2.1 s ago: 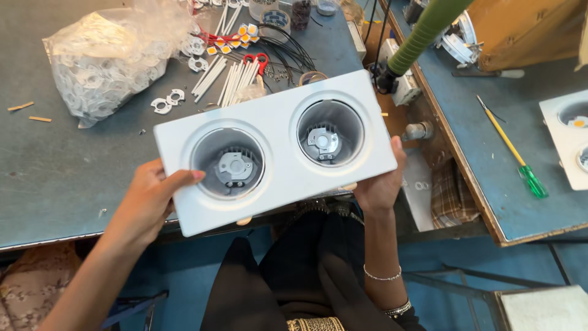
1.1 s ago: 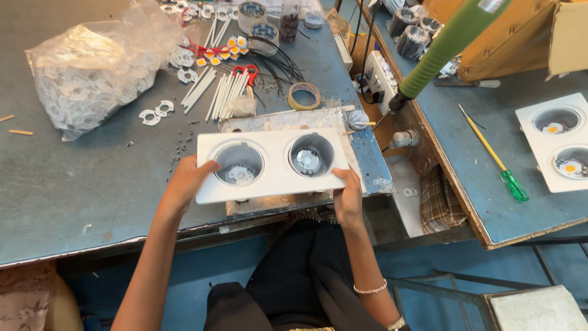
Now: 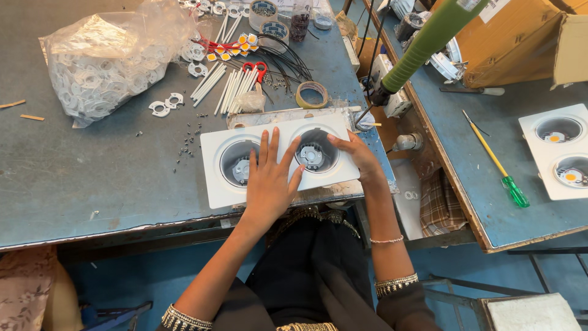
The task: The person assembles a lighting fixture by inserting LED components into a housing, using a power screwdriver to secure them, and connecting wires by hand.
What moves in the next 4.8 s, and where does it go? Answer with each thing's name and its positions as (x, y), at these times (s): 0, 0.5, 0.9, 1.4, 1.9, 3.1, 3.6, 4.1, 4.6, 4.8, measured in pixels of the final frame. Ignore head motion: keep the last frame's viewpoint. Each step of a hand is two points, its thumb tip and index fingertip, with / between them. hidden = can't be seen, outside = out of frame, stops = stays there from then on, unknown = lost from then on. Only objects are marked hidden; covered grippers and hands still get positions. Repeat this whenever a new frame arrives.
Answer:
green power screwdriver: (425, 46) (429, 51) (475, 68) (411, 105) (391, 88) (366, 76) (372, 84) (360, 79) (350, 77) (347, 78)
left hand: (302, 169)/(297, 139) (301, 168)/(301, 148) (299, 168)/(298, 150) (300, 169)/(298, 152) (302, 168)/(300, 152) (302, 167)/(299, 150) (301, 168)/(300, 148) (299, 168)/(299, 137) stops
right hand: (331, 136)/(326, 129) (438, 50)/(429, 43) (513, 69)/(457, 60) (484, 100)/(423, 87) (441, 79)/(406, 67) (343, 89)/(355, 83) (348, 78)/(363, 75) (332, 79)/(347, 70) (325, 87)/(338, 79) (320, 90)/(334, 83)

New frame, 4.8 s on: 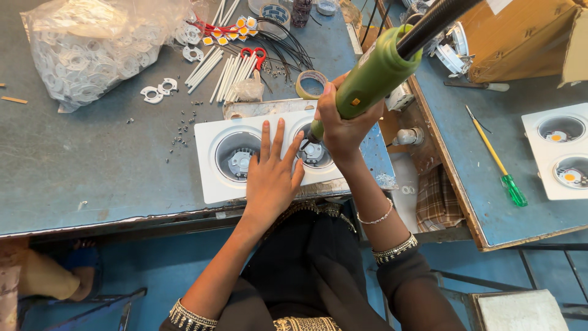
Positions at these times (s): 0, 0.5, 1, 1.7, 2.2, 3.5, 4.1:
green power screwdriver: (369, 81) (363, 55) (309, 62) (298, 65) (304, 62) (274, 78) (404, 56)
left hand: (300, 163)/(300, 132) (243, 155)/(208, 122) (233, 169)/(225, 150) (236, 172)/(230, 149) (236, 174)/(230, 150) (234, 173)/(227, 148) (246, 169)/(236, 159)
right hand: (327, 86)/(343, 79) (329, 73)/(352, 59) (257, 87)/(276, 71) (251, 98)/(285, 60) (255, 98)/(279, 71) (233, 113)/(267, 83) (420, 52)/(426, 33)

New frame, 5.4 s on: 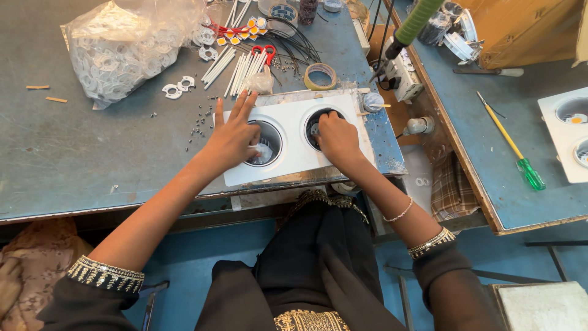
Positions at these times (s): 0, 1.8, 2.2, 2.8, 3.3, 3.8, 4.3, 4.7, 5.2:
white plastic LED holder ring: (317, 131) hidden (220, 77) (229, 63) (395, 146) (378, 145) (383, 139) stops
white plastic LED holder ring: (257, 152) hidden (215, 93) (226, 70) (395, 147) (378, 147) (382, 140) stops
left hand: (258, 157)/(249, 144) (193, 120)/(201, 119) (207, 76)/(219, 75) (218, 75)/(222, 63) (203, 148)/(210, 107) (185, 169)/(192, 141) (172, 168)/(180, 150) (178, 143)/(190, 133) (225, 51)/(225, 47)
right hand: (316, 139)/(326, 128) (206, 111)/(192, 84) (217, 78)/(221, 70) (233, 60)/(239, 59) (399, 142)/(402, 137) (378, 140)/(383, 136) (342, 124)/(351, 103) (363, 127)/(363, 115) (360, 138)/(354, 140)

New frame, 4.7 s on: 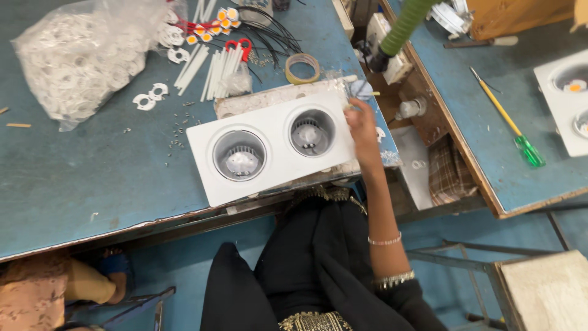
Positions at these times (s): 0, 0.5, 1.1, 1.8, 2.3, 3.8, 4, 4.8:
white two-cup light housing: (274, 145) (275, 142) (273, 153) (262, 142) stops
LED chip with red and black wires: hidden hidden (235, 21) (237, 79) (305, 216) (287, 212) (289, 211) (275, 198)
left hand: (143, 167)/(158, 150) (193, 44)/(193, 39) (236, 28)/(229, 16) (228, 89)/(218, 75) (295, 224)/(297, 216) (275, 214)/(278, 217) (277, 213)/(280, 216) (262, 201)/(268, 204)
right hand: (350, 118)/(350, 103) (348, 128)/(343, 130) (353, 135)/(346, 142) (396, 141)/(403, 132) (309, 219)/(306, 223) (373, 86)/(372, 85) (369, 88)/(368, 89) (391, 87)/(387, 88)

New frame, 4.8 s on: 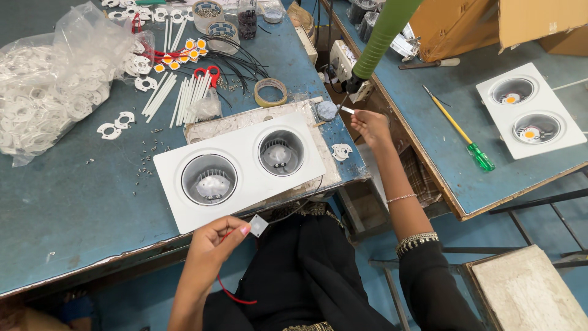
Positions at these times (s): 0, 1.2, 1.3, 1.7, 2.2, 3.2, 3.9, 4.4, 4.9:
LED chip with red and black wires: (257, 225) (268, 190) (268, 190) (273, 194) (276, 195) (273, 192) (276, 192) (271, 208) (276, 208)
small wooden paste applicator stick: (349, 110) (277, 202) (277, 204) (290, 193) (291, 189) (292, 197) (289, 204) (346, 117) (332, 123)
left hand: (245, 229)/(250, 231) (255, 196)/(264, 198) (256, 196)/(264, 199) (261, 200)/(267, 201) (263, 202)/(269, 204) (258, 198)/(268, 201) (264, 198)/(272, 200) (255, 214)/(264, 215) (261, 215)/(264, 215)
right hand: (359, 111)/(355, 112) (288, 215)/(288, 208) (286, 217)/(284, 210) (304, 198)/(302, 194) (308, 193)/(307, 191) (306, 210)/(307, 205) (305, 216)/(306, 209) (355, 119)/(353, 118) (330, 148)/(323, 140)

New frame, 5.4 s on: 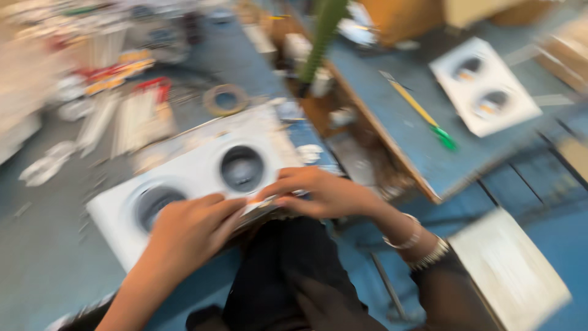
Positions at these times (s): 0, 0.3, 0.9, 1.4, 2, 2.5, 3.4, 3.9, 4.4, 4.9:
white two-cup light housing: (200, 193) (200, 193) (200, 193) (200, 193) (200, 193) (200, 193) (207, 175) (202, 181) (214, 158) (214, 158)
green power screwdriver: (323, 39) (323, 39) (323, 39) (323, 39) (323, 39) (323, 39) (336, 35) (354, 92) (303, 131) (287, 144)
LED chip with red and black wires: (253, 201) (237, 199) (240, 192) (256, 158) (248, 154) (245, 153) (246, 156) (241, 161) hidden hidden
left hand: (238, 216)/(242, 204) (214, 206)/(216, 196) (210, 197)/(209, 191) (233, 171)/(224, 172) (233, 166)/(226, 167) (228, 171)/(219, 170) (259, 173)/(233, 166) (254, 179)/(240, 159) (252, 177)/(249, 164) (235, 175)/(234, 165)
right hand: (280, 205)/(258, 198) (279, 205)/(252, 198) (287, 201)/(257, 192) (285, 169)/(260, 156) (274, 161)/(252, 153) (275, 160)/(250, 152) (360, 14)/(351, 1) (412, 68)/(325, 59) (347, 90)/(307, 90) (327, 104)/(315, 91)

